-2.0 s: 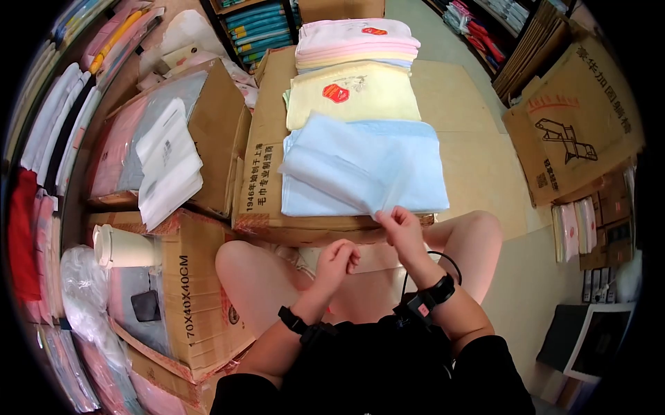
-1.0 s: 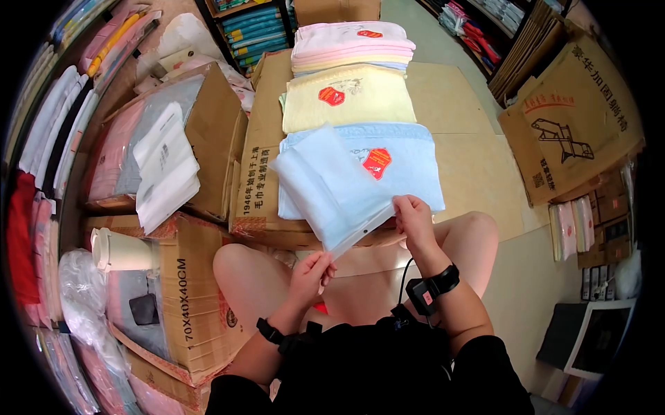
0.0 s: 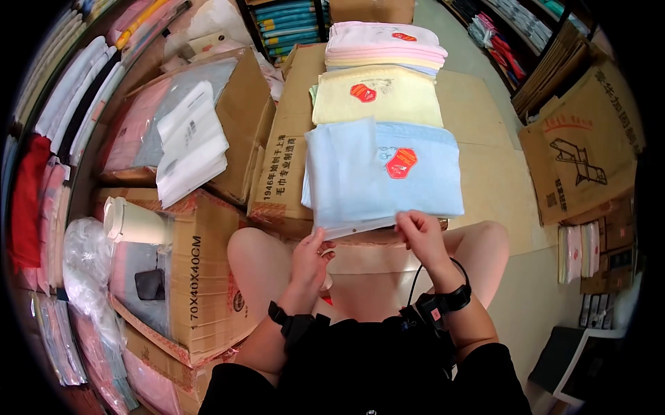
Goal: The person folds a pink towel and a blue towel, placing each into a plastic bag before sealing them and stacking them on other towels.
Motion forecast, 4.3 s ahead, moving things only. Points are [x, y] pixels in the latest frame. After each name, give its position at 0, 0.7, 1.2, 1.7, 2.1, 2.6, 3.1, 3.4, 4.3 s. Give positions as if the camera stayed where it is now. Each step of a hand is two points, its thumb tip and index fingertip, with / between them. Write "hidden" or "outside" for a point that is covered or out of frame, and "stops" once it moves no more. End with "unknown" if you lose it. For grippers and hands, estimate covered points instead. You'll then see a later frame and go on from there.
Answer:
blue towel in plastic bag: [348, 178] [349, 182] [339, 182] [332, 207] [339, 226] [348, 217] [277, 97] [175, 63] [175, 63]
left hand: [320, 227]/[327, 227] [348, 240]/[355, 254] [358, 226]/[362, 192] [273, 202]/[284, 190] [281, 197]/[296, 198] [283, 201]/[303, 205] [202, 113]/[216, 106] [260, 110]/[269, 106] [336, 179]/[326, 172]
right hand: [400, 211]/[398, 229] [413, 193]/[413, 210] [398, 212]/[388, 241] [408, 167]/[402, 150] [415, 170]/[398, 180] [406, 200]/[397, 203] [446, 183]/[428, 194] [434, 194]/[420, 203] [355, 193]/[361, 169]

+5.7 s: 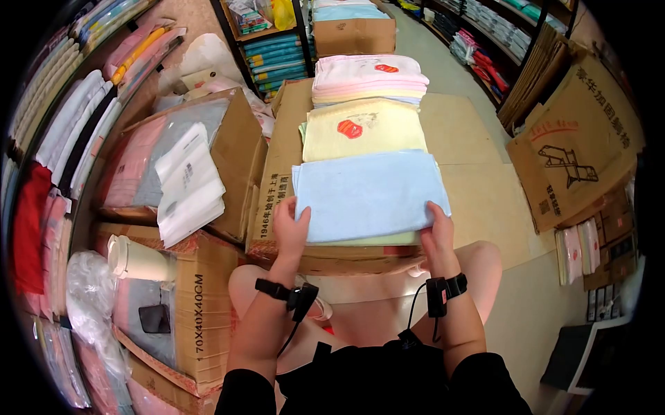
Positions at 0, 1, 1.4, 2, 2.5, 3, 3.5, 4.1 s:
blue towel with red label: [369, 195] [372, 193] [371, 196] [367, 194] [351, 194] [364, 185] [363, 184] [360, 189]
left hand: [306, 203]/[299, 198] [374, 226]/[372, 223] [328, 246]/[333, 254] [311, 218]/[306, 213] [325, 214]/[321, 201] [347, 224]/[363, 197] [353, 217]/[367, 195] [358, 235]/[371, 211]
right hand: [429, 200]/[431, 193] [428, 204]/[428, 197] [429, 203]/[429, 197] [408, 205]/[418, 183] [378, 222]/[367, 199] [377, 225]/[368, 209] [378, 232]/[366, 216] [350, 162]/[359, 168]

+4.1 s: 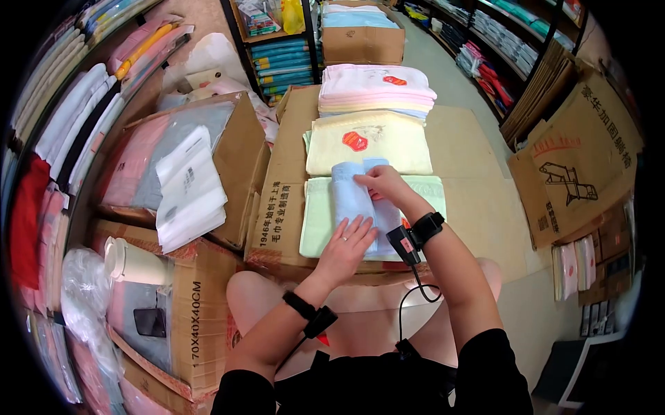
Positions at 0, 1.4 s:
left hand: [360, 249]/[374, 227] [359, 239]/[353, 237]
right hand: [355, 176]/[363, 182] [367, 179]/[378, 169]

